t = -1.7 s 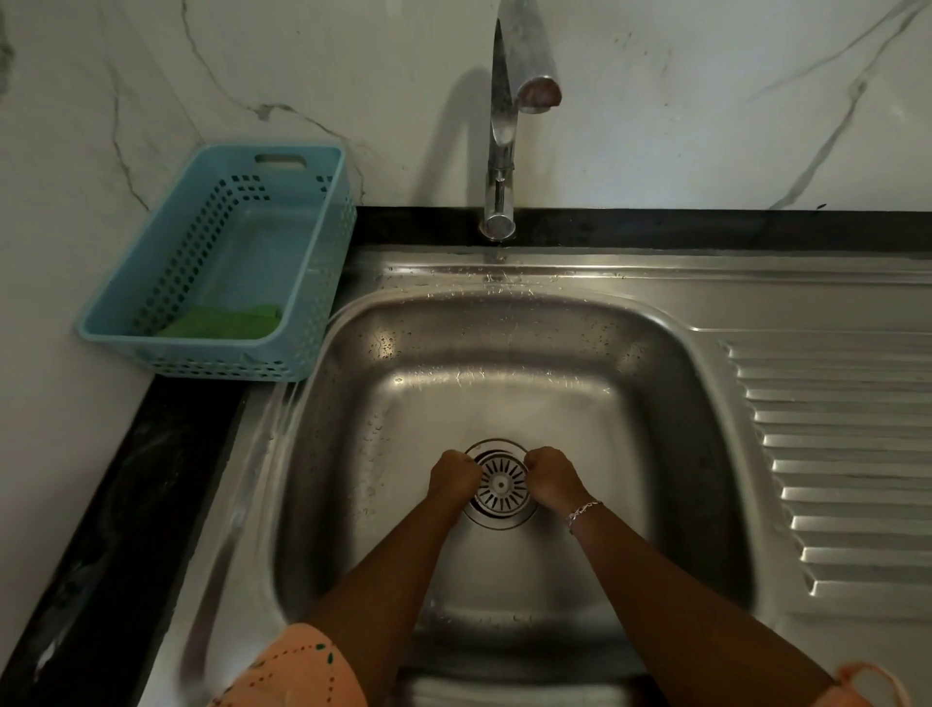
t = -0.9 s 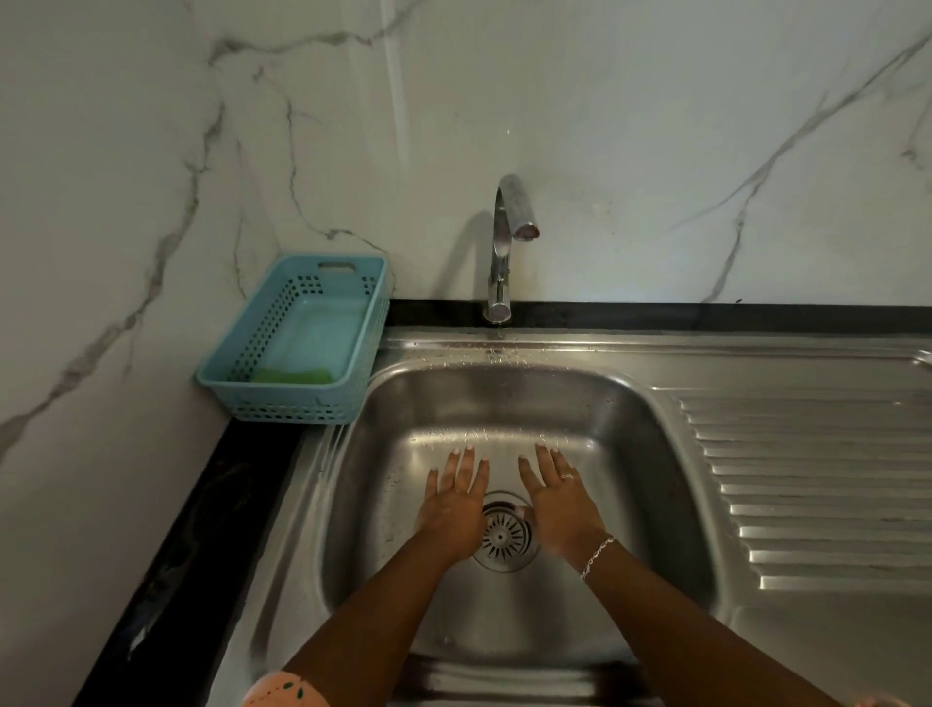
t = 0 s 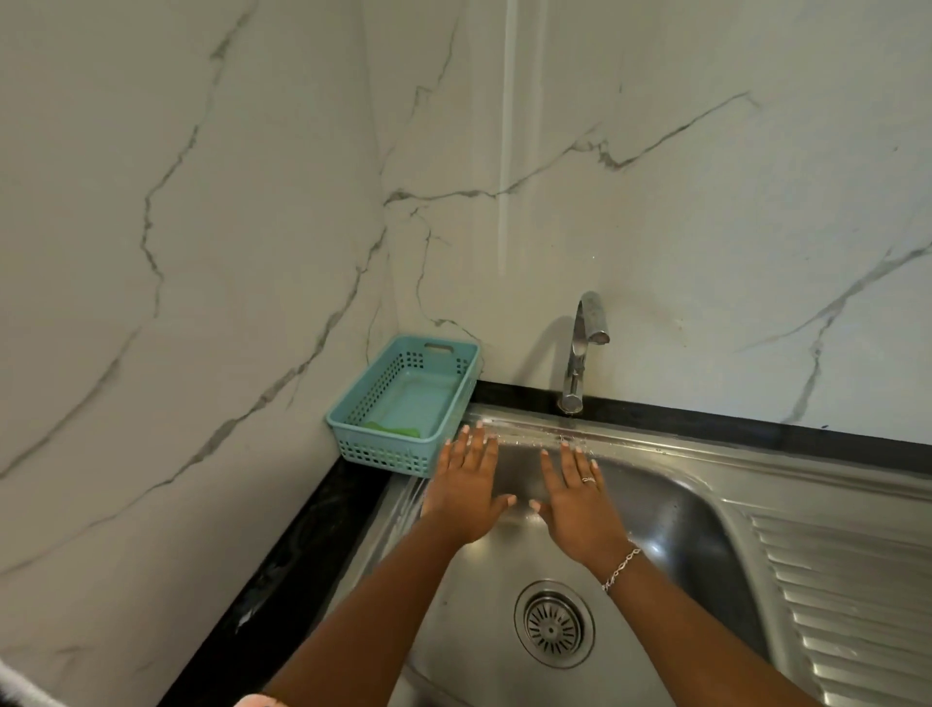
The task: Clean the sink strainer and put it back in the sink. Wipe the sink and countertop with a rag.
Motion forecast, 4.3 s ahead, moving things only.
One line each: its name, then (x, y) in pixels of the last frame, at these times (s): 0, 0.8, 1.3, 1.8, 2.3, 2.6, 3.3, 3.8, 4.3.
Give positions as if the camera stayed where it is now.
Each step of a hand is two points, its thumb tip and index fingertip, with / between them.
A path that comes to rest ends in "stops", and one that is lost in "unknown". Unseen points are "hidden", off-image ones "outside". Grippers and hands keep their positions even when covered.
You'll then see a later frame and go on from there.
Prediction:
folded green rag: (390, 430) (390, 430) (392, 429) (393, 427) (395, 426) (395, 379) (521, 456) (596, 505) (617, 524)
left hand: (512, 488)/(489, 425) (403, 461)/(372, 399) (403, 460)/(364, 396) (401, 460)/(360, 396) (400, 462)/(359, 397) (402, 464)/(360, 397) (500, 455)/(493, 434) (574, 477)/(568, 471) (591, 516)/(579, 515)
right hand: (530, 493)/(544, 441) (407, 409)/(397, 402) (388, 428)/(396, 433) (383, 433)/(388, 439) (392, 408)/(394, 417) (414, 368)/(410, 368) (534, 460)/(526, 452) (607, 499)/(589, 504) (624, 520)/(612, 517)

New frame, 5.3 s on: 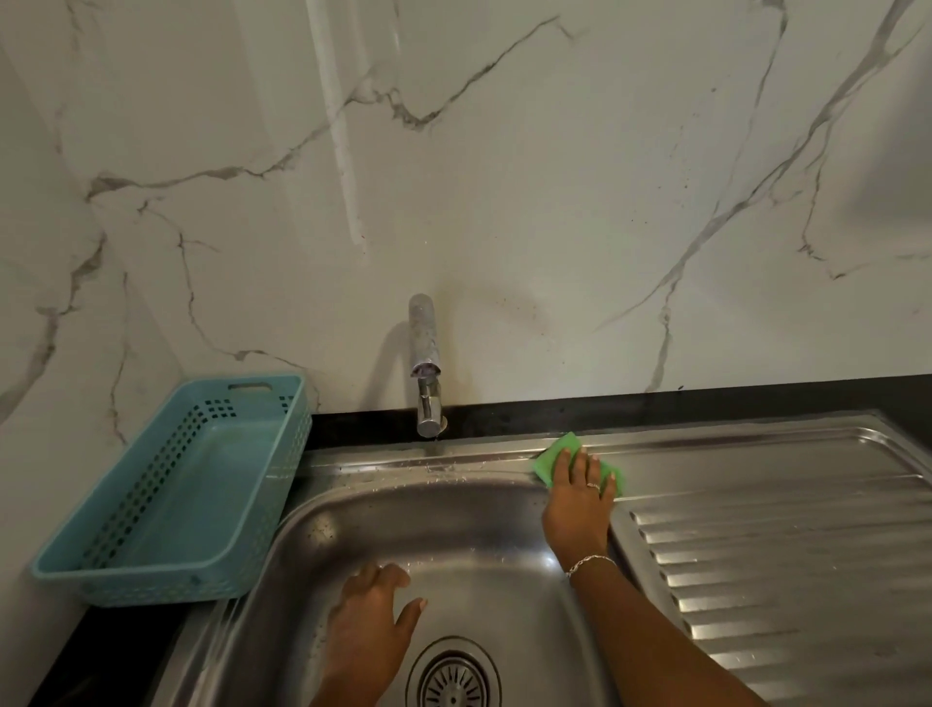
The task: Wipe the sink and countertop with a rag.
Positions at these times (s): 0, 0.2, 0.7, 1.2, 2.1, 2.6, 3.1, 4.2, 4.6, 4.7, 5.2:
folded green rag: (574, 465) (564, 469) (485, 477) (457, 476) (352, 485) (326, 475) (284, 538) outside outside outside outside
light blue plastic basket: (186, 491) (186, 491) (186, 491) (186, 491) (185, 474) (175, 464) (180, 464) (207, 469) stops
left hand: (422, 579)/(410, 558) (410, 591)/(398, 566) (371, 701)/(362, 647) (364, 653)/(352, 621) (197, 513)/(194, 536) (198, 476)/(192, 494) (202, 480)/(198, 492) (229, 550)/(217, 522) outside outside outside
right hand: (552, 493)/(569, 443) (548, 496)/(554, 445) (476, 507)/(477, 451) (440, 502)/(444, 452) (334, 513)/(336, 460) (269, 515)/(277, 460) (213, 574)/(215, 535) outside outside outside outside

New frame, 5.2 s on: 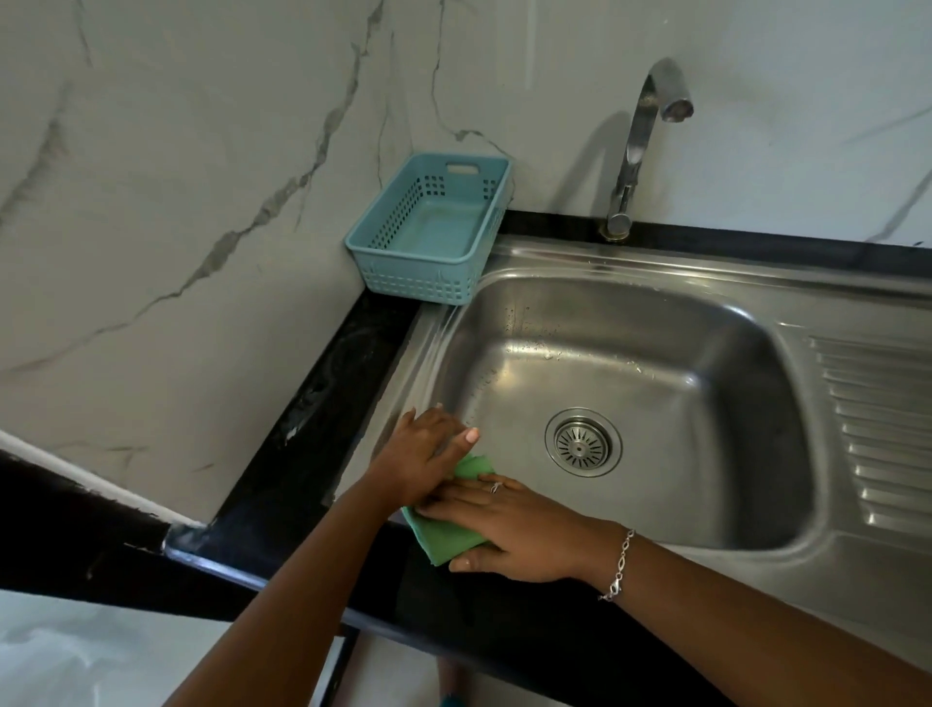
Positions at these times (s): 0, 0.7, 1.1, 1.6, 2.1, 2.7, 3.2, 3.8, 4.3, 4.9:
folded green rag: (449, 513) (608, 552) (720, 578) (808, 593) (805, 587) (906, 619) outside outside outside outside
left hand: (472, 433)/(468, 427) (562, 477)/(548, 477) (631, 501)/(612, 497) (720, 522)/(696, 513) (787, 513)/(776, 467) (860, 517)/(844, 458) outside/(922, 466) outside outside outside
right hand: (448, 555)/(416, 495) (622, 598)/(579, 535) (741, 635)/(691, 562) (825, 658)/(770, 577) (804, 643)/(763, 561) (922, 679)/(869, 591) outside outside outside outside

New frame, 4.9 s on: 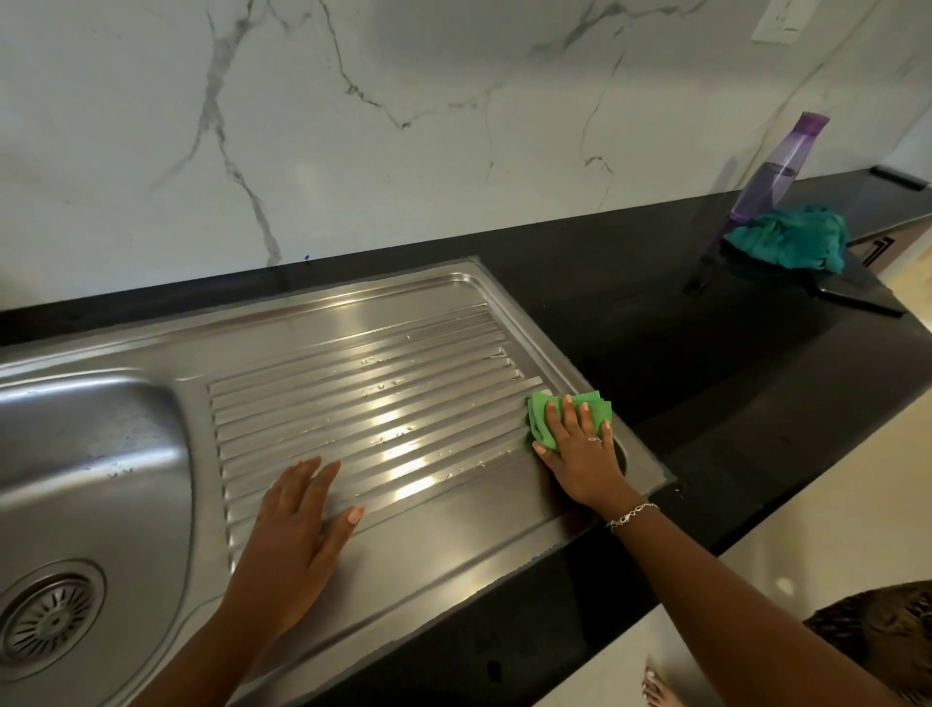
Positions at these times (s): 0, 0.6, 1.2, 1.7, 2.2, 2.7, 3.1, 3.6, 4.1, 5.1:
folded green rag: (566, 417) (462, 462) (264, 550) (217, 546) (217, 520) (330, 473) (443, 425) (530, 391) (523, 376) (327, 446)
left hand: (355, 518)/(336, 460) (275, 516)/(263, 475) (169, 538)/(164, 502) (153, 527)/(148, 488) (175, 529)/(164, 487) (235, 525)/(215, 481) (290, 503)/(267, 462) (310, 492)/(287, 458) (312, 486)/(291, 448) (196, 504)/(200, 481)
right hand: (536, 441)/(551, 396) (427, 495)/(442, 434) (226, 621)/(231, 529) (166, 615)/(170, 528) (188, 577)/(180, 512) (328, 513)/(316, 461) (443, 453)/(434, 410) (520, 414)/(518, 376) (508, 397)/(511, 359) (298, 495)/(293, 435)

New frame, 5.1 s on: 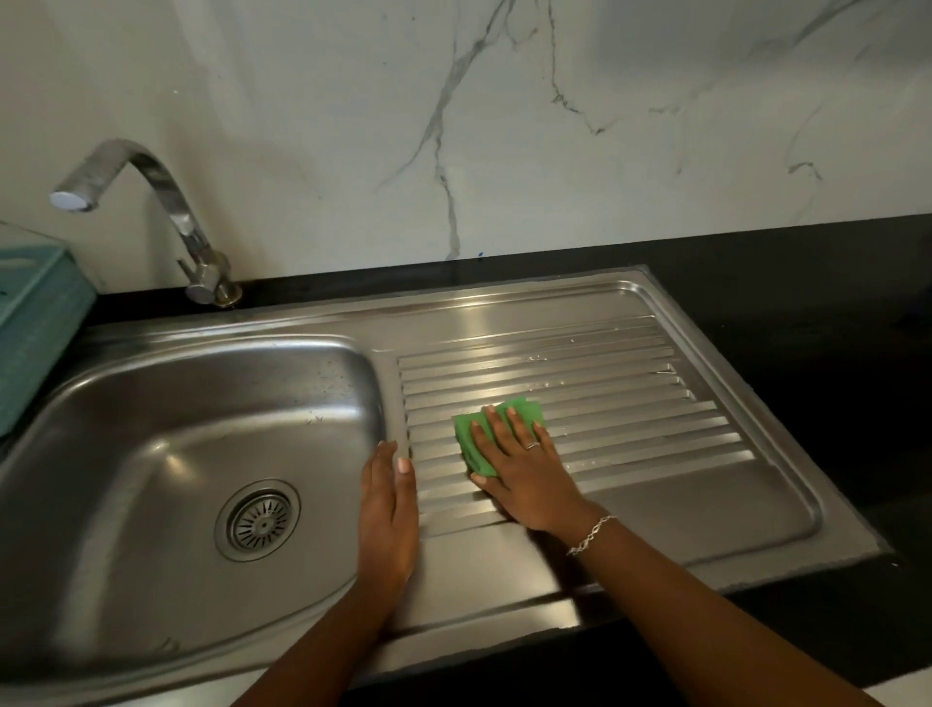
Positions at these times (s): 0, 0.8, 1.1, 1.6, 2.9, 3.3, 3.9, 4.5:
folded green rag: (497, 431) (403, 431) (451, 424) (615, 390) (615, 379) (498, 400) (407, 418) (410, 397)
left hand: (400, 460)/(397, 440) (394, 464)/(369, 435) (410, 469)/(369, 437) (419, 472)/(380, 443) (434, 469)/(402, 444) (421, 464)/(391, 441) (416, 457)/(379, 431) (418, 469)/(378, 437)
right hand: (468, 471)/(468, 416) (388, 469)/(378, 423) (438, 453)/(431, 407) (608, 411)/(606, 371) (587, 399)/(594, 360) (471, 429)/(476, 381) (398, 460)/(379, 412) (394, 422)/(388, 384)

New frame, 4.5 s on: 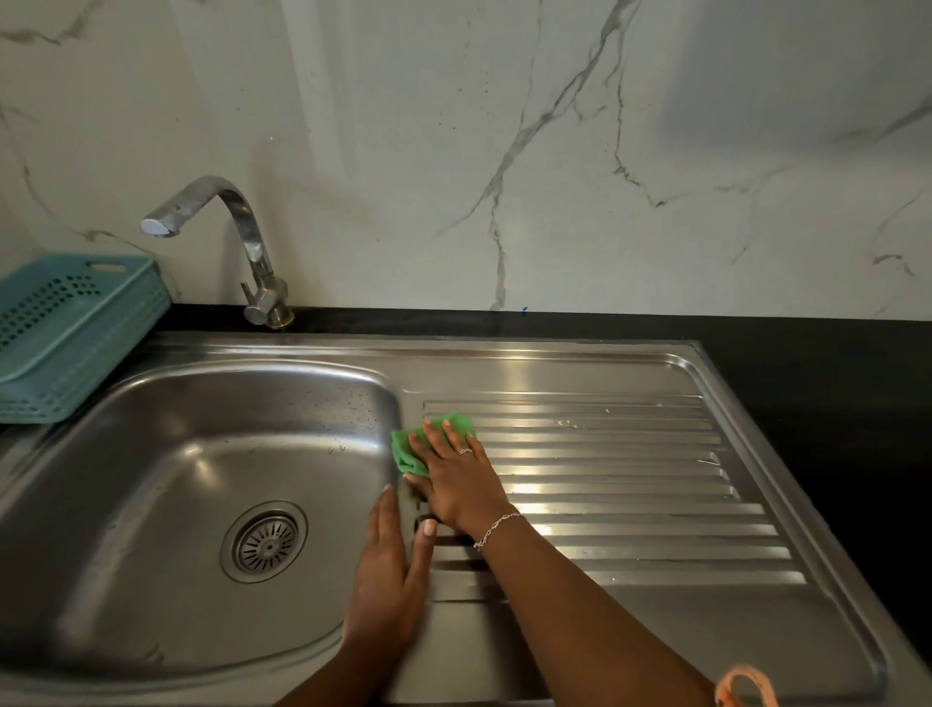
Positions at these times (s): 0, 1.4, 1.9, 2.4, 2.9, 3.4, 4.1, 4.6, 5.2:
folded green rag: (430, 445) (704, 428) (661, 416) (488, 420) (427, 420) (424, 407) (537, 402) (684, 405) (665, 395)
left hand: (423, 524)/(390, 482) (445, 528)/(405, 487) (440, 529)/(405, 485) (432, 516)/(396, 478) (440, 520)/(399, 474) (443, 446)/(406, 424) (459, 461)/(426, 423) stops
right hand: (409, 468)/(410, 427) (676, 436)/(692, 409) (620, 426)/(638, 397) (455, 444)/(467, 401) (400, 451)/(401, 407) (406, 427)/(401, 395) (531, 417)/(530, 385) (664, 416)/(671, 390) (633, 405)/(645, 380)

